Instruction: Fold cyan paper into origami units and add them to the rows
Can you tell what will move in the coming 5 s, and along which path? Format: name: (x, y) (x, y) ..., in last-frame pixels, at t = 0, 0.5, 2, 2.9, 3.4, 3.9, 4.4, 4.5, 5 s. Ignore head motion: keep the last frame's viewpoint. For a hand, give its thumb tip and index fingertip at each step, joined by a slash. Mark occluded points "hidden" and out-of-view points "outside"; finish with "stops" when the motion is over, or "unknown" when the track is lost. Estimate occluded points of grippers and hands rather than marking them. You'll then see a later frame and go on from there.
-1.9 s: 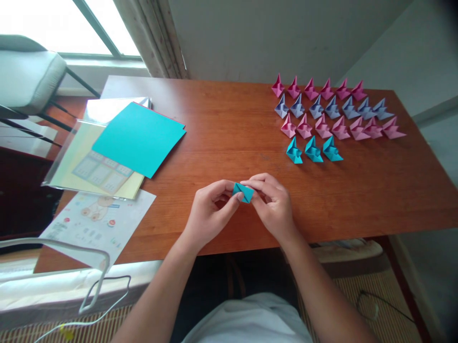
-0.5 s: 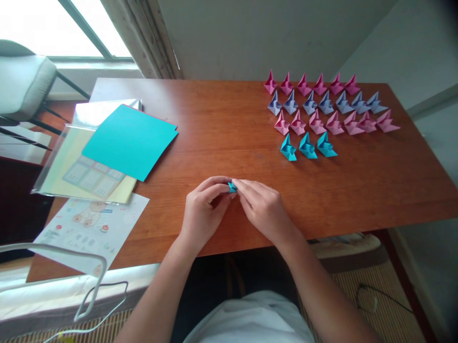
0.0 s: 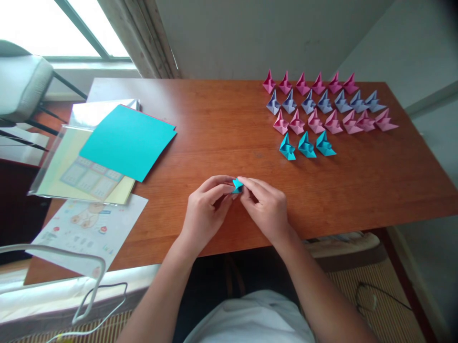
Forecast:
left hand: (231, 194)/(238, 196) (233, 192)/(238, 193) (232, 191)/(232, 185) (232, 192)/(234, 188) (230, 191)/(235, 190) (227, 189)/(228, 188) (216, 185)/(214, 181) (220, 186)/(219, 184) (221, 184)/(224, 179)
right hand: (246, 187)/(236, 180) (245, 188)/(234, 180) (244, 191)/(237, 187) (240, 191)/(236, 191) (240, 190)/(235, 191) (250, 185)/(246, 185) (259, 181)/(255, 183) (258, 181)/(254, 182) (252, 183)/(247, 181)

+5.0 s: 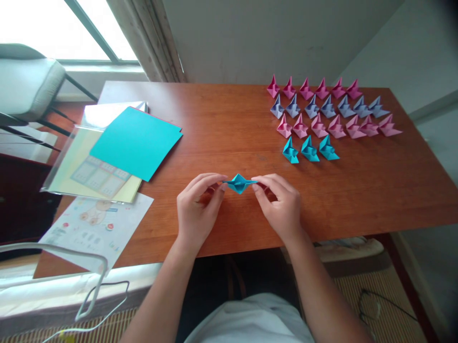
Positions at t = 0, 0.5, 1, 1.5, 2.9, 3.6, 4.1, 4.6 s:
cyan origami boat: (239, 184) (239, 182) (278, 163) (360, 150) (349, 147) stops
left hand: (226, 185)/(228, 181) (219, 181)/(220, 177) (219, 184)/(222, 179) (221, 186)/(226, 180) (221, 186)/(227, 180) (221, 186)/(227, 180) (222, 186)/(229, 182) (176, 159)/(164, 138)
right hand: (256, 185)/(251, 183) (256, 189)/(253, 185) (294, 177)/(292, 178) (364, 163)/(367, 163) (354, 158)/(354, 159) (351, 160)/(351, 161) (353, 160)/(355, 160) (256, 195)/(255, 200)

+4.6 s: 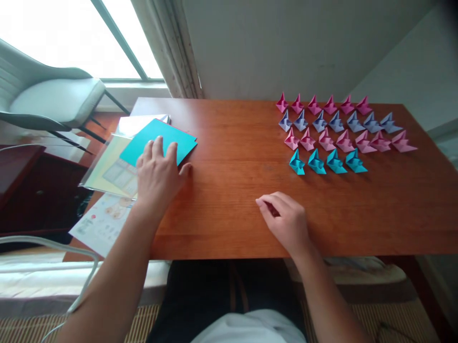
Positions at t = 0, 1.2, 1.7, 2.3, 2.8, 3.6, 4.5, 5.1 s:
cyan paper sheet: (160, 143) (174, 174) (236, 204) (249, 203) stops
left hand: (190, 165)/(181, 145) (181, 204)/(187, 195) (236, 234)/(245, 229) (259, 250)/(273, 229) (268, 248)/(267, 217) (258, 236)/(260, 209) (229, 197)/(222, 199) (226, 196)/(221, 194)
right hand: (261, 202)/(260, 207) (263, 200)/(260, 203) (263, 234)/(257, 223) (276, 203)/(273, 194) (274, 199)/(267, 185) (273, 202)/(273, 202) (269, 193)/(270, 195) (270, 195)/(271, 197)

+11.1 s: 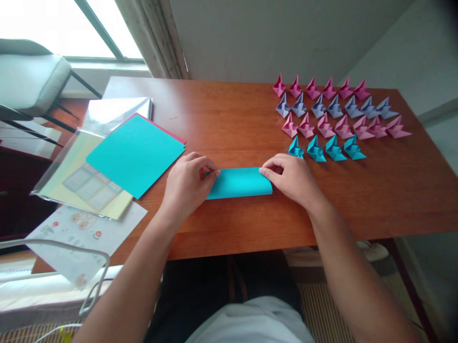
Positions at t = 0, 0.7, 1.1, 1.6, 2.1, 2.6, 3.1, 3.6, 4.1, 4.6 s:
left hand: (217, 171)/(217, 175) (216, 173)/(217, 168) (222, 175)/(235, 179) (228, 187)/(233, 190) (258, 241)/(241, 187) (251, 260)/(241, 188) (252, 258)/(241, 189) (249, 261)/(245, 191) (207, 249)/(206, 204) (232, 209)/(236, 199)
right hand: (262, 168)/(262, 174) (262, 170)/(264, 171) (254, 173)/(247, 180) (251, 179)/(244, 185) (250, 210)/(234, 189) (265, 212)/(238, 189) (270, 221)/(246, 196) (264, 221)/(246, 196) (264, 218)/(243, 197) (259, 195)/(253, 178)

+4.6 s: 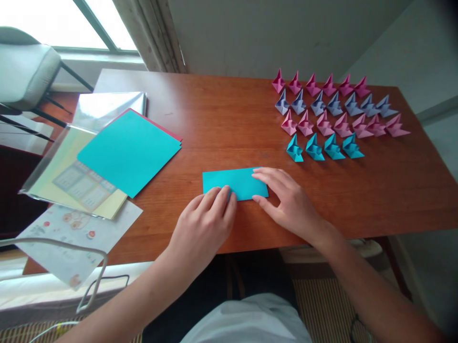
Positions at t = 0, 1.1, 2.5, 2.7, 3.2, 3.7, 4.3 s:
cyan paper sheet: (235, 184) (234, 182) (240, 201) (239, 201) (255, 196) (253, 199) (246, 180)
left hand: (228, 209)/(233, 198) (235, 203)/(240, 199) (232, 184)/(231, 190) (235, 179)/(233, 186) (223, 182)/(217, 191) (239, 182)/(242, 185) (231, 185)/(238, 186)
right hand: (257, 195)/(250, 177) (250, 204)/(242, 195) (257, 177)/(259, 182) (253, 171)/(256, 177) (271, 172)/(273, 174) (270, 178)/(269, 183) (269, 192)/(267, 194)

